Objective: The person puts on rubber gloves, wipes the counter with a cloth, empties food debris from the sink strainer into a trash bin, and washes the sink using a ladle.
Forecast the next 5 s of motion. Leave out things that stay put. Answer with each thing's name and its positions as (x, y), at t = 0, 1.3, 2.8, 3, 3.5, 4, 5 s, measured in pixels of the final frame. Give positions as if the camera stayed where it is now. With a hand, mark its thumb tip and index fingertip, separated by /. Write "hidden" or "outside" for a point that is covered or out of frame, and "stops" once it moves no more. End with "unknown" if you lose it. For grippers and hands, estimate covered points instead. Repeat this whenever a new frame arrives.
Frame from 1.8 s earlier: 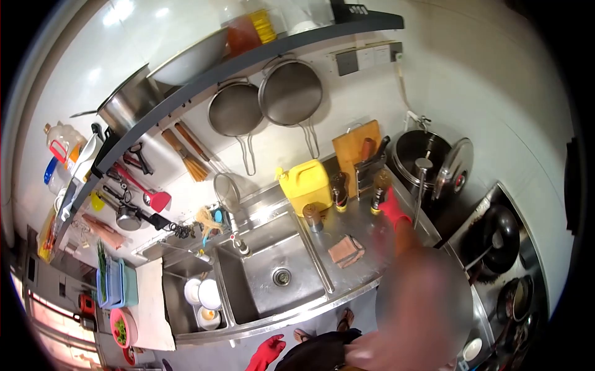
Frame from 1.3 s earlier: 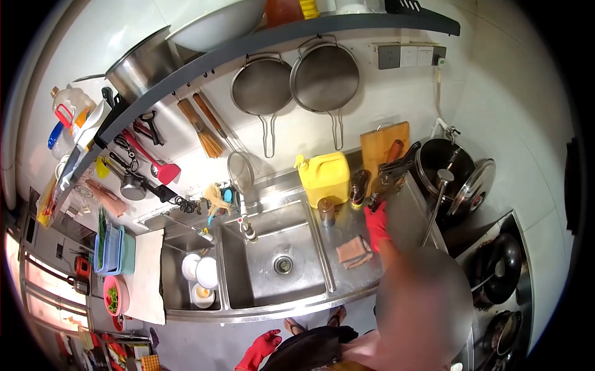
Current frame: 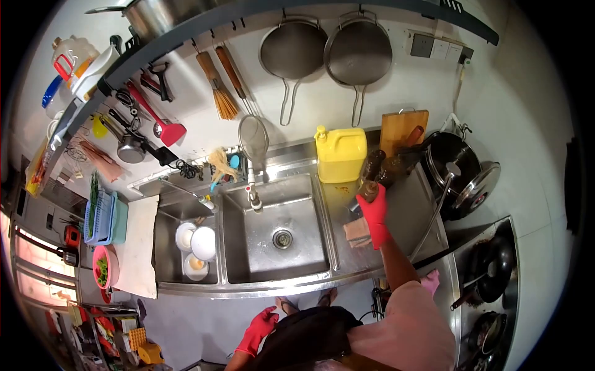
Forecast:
brown wiping cloth: (357, 232) (359, 228) (412, 210) (395, 222) (387, 216) (406, 228) (322, 263)
left hand: (277, 318)/(275, 308) (273, 327)/(272, 319) (265, 335)/(265, 328) (266, 334)/(266, 327) (271, 324)/(272, 316) (273, 328)/(272, 321) (280, 328)/(280, 320)
right hand: (359, 196)/(375, 185) (354, 222)/(362, 219) (412, 204)/(407, 207) (396, 213)/(396, 220) (389, 213)/(393, 212) (415, 225)/(414, 219) (340, 265)/(339, 264)

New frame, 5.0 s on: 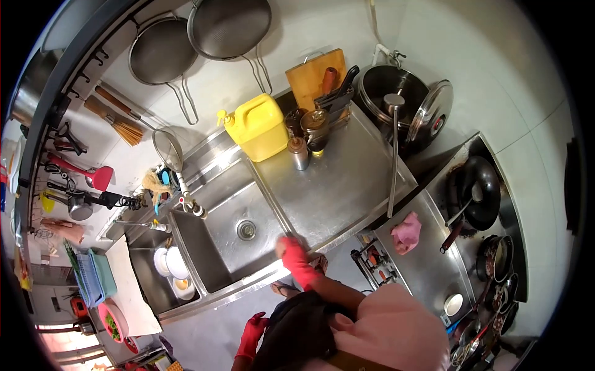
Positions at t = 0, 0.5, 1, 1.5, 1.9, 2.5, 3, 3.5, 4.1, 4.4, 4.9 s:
brown wiping cloth: (284, 245) (336, 171) (298, 180) (272, 163) (274, 202) (249, 285) (185, 310) (183, 312) (190, 227) (186, 244) (223, 252)
left hand: (267, 322)/(266, 314) (265, 336)/(263, 327) (257, 336)/(256, 331) (257, 345)/(257, 341) (257, 339)/(259, 337) (244, 334)/(246, 332) (249, 356)/(251, 352) (254, 361)/(258, 357) (244, 361)/(248, 358) (242, 357)/(246, 354) (222, 342)/(224, 339)
right hand: (298, 243)/(296, 243) (328, 167)/(330, 170) (290, 174)/(288, 174) (266, 161)/(272, 161) (275, 205)/(265, 199) (251, 291)/(247, 279) (190, 312)/(180, 307) (180, 315)/(181, 312) (182, 232)/(190, 229) (182, 240)/(185, 238) (221, 248)/(224, 250)

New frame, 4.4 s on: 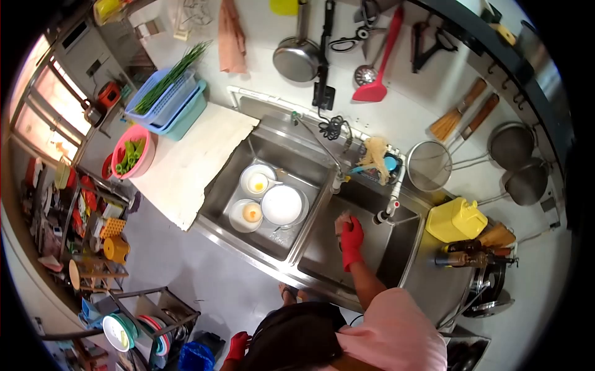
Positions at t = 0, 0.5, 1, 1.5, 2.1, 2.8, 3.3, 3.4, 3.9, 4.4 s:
brown wiping cloth: (344, 224) (353, 258) (383, 272) (385, 345) outside outside (424, 362) outside outside (442, 343)
left hand: (247, 333)/(247, 330) (246, 307)/(247, 304) (250, 309)/(253, 309) (276, 303)/(276, 305) (295, 330)/(292, 327) (322, 341)/(321, 333) (319, 345)/(318, 337) (320, 343)/(319, 336) (320, 347)/(312, 339) (316, 350)/(309, 342)
right hand: (348, 219)/(346, 218) (358, 256)/(355, 257) (388, 275)/(387, 270) (390, 351)/(389, 347) outside outside (426, 367)/(422, 365) outside (420, 370)/outside (443, 344)/(442, 343)

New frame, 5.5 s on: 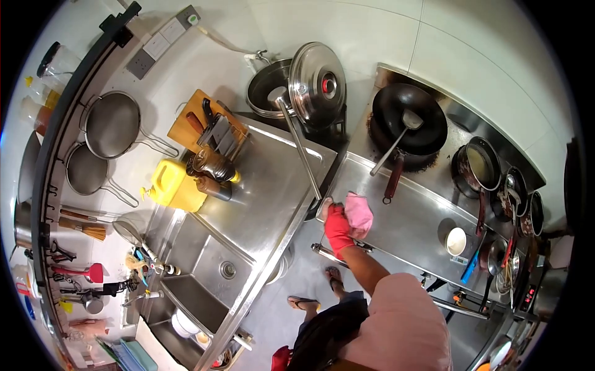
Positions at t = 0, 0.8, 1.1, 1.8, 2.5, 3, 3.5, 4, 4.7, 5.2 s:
brown wiping cloth: (328, 208) (348, 213) (345, 166) (323, 148) (334, 203) (342, 248) hidden hidden hidden hidden
pink cloth: (359, 214) (411, 205) (411, 205) (411, 205) (411, 205) hidden hidden hidden hidden hidden
stack of white blue-rimmed bowls: (187, 324) (187, 324) (187, 324) (187, 324) (187, 324) (187, 324) (187, 324) (187, 324) (187, 324) (178, 307)
left hand: (289, 349)/(287, 345) (277, 347)/(279, 344) (284, 349)/(284, 345) (278, 345)/(278, 341) (282, 355)/(286, 354) (263, 351)/(269, 351) (256, 367)/(260, 365) outside outside outside
right hand: (330, 208)/(335, 208) (345, 205)/(344, 209) (353, 159)/(350, 165) (323, 151)/(323, 145) (354, 197)/(355, 197) (270, 246)/(277, 248) (196, 306)/(199, 305) (179, 333)/(178, 331) (210, 335)/(207, 334) (198, 324)/(196, 317)

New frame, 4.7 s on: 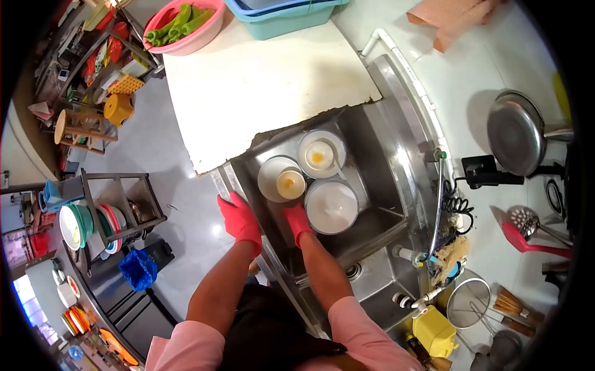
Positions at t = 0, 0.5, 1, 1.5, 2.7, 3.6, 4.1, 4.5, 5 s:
stack of white blue-rimmed bowls: (331, 207) (357, 200) stops
white plate with small sauce bowl: (282, 180) (282, 180) (282, 180) (282, 180) (281, 177) (272, 168) stops
white soup spoon: hidden (308, 210) (306, 195) (299, 206) (280, 164) (283, 149) stops
right hand: (287, 207)/(290, 198) (315, 207)/(324, 200) (308, 199)/(312, 196) (302, 211)/(302, 213) (287, 176)/(284, 178) (296, 198)/(299, 198) (301, 195)/(311, 188) (301, 196)/(309, 188) (302, 193)/(303, 194)

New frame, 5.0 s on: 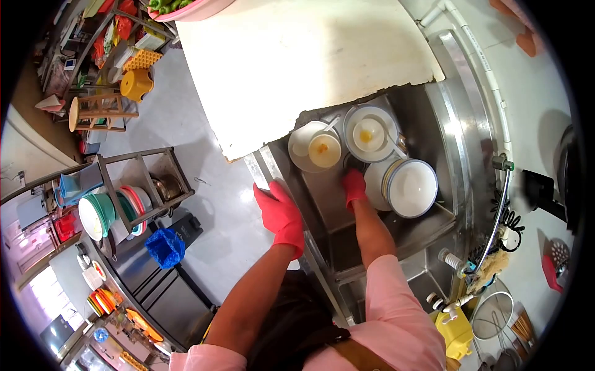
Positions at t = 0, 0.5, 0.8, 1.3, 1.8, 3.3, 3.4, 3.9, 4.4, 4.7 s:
metal sink strainer basket: (353, 165) (352, 170) (344, 195) (250, 253) (138, 263) (165, 252) (164, 251) (143, 271) (139, 267) (137, 267)
left hand: (275, 184)/(256, 186) (274, 184)/(259, 185) (272, 189)/(255, 188) (228, 239)/(225, 225) (185, 320)/(190, 318) (216, 328)/(221, 325) (214, 322)/(217, 320) (144, 278)/(147, 275) (142, 272)/(144, 270) (146, 267)/(148, 264)
right hand: (346, 173)/(347, 174) (349, 178)/(349, 179) (343, 205)/(344, 204) (257, 273)/(256, 270) (142, 266)/(140, 264) (164, 248)/(164, 250) (163, 249)/(164, 250) (144, 269)/(146, 268) (138, 266)/(141, 266) (136, 266)/(139, 265)

